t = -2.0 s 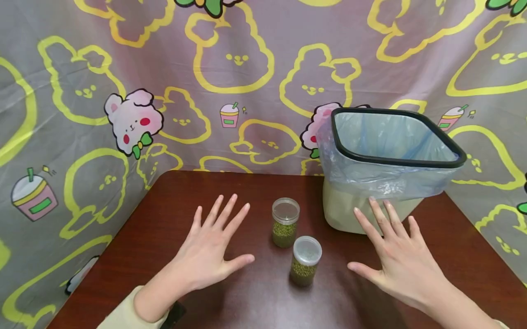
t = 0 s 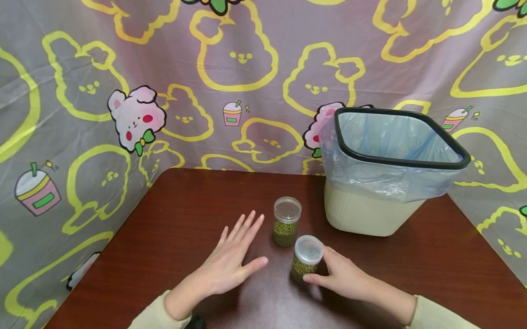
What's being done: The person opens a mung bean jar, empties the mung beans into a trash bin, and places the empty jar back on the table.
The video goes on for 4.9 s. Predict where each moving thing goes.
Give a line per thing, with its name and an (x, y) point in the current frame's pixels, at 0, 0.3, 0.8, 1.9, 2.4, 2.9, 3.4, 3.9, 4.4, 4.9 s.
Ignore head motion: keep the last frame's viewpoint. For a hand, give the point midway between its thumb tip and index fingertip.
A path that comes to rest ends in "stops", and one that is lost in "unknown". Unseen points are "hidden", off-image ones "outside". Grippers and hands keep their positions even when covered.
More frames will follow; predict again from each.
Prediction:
clear plastic jar of mung beans: (306, 262) (306, 262) (315, 256) (327, 217) (320, 209) stops
round translucent jar lid: (309, 248) (309, 248) (314, 235) (309, 199) (298, 198) (296, 196) (293, 200) (292, 202) (294, 199) (295, 200)
left hand: (266, 237) (266, 235) (265, 226) (274, 186) (288, 186) (294, 195) (294, 199) stops
right hand: (303, 259) (301, 261) (309, 252) (320, 218) (313, 211) stops

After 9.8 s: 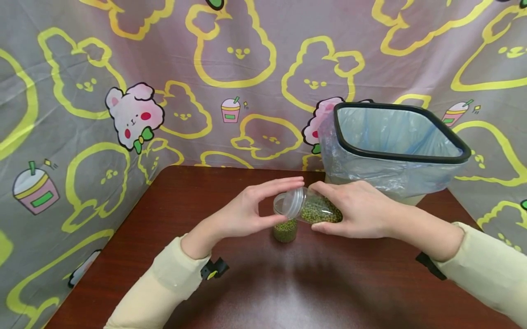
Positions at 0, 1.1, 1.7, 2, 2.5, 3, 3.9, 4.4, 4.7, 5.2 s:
clear plastic jar of mung beans: (317, 207) (316, 208) (317, 207) (316, 208) (319, 207) (319, 206) (318, 207) (318, 207) (319, 206) (330, 193)
round translucent jar lid: (293, 202) (292, 201) (292, 201) (291, 201) (268, 200) (235, 212) (221, 238) stops
left hand: (295, 203) (292, 197) (294, 203) (292, 202) (270, 201) (239, 214) (225, 239) (223, 244) (223, 243) (242, 209)
right hand: (310, 211) (310, 212) (310, 212) (309, 212) (314, 212) (315, 211) (314, 211) (314, 211) (314, 209) (326, 196)

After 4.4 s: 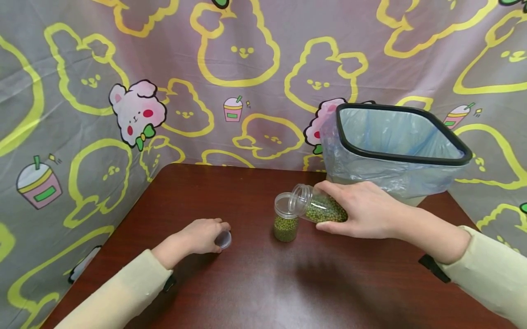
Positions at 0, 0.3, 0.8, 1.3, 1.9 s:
clear plastic jar of mung beans: (320, 207) (321, 205) (333, 193) (378, 161) (434, 109)
left hand: (224, 242) (224, 242) (243, 208) (281, 167) (331, 140)
right hand: (316, 210) (316, 208) (329, 196) (372, 163) (427, 105)

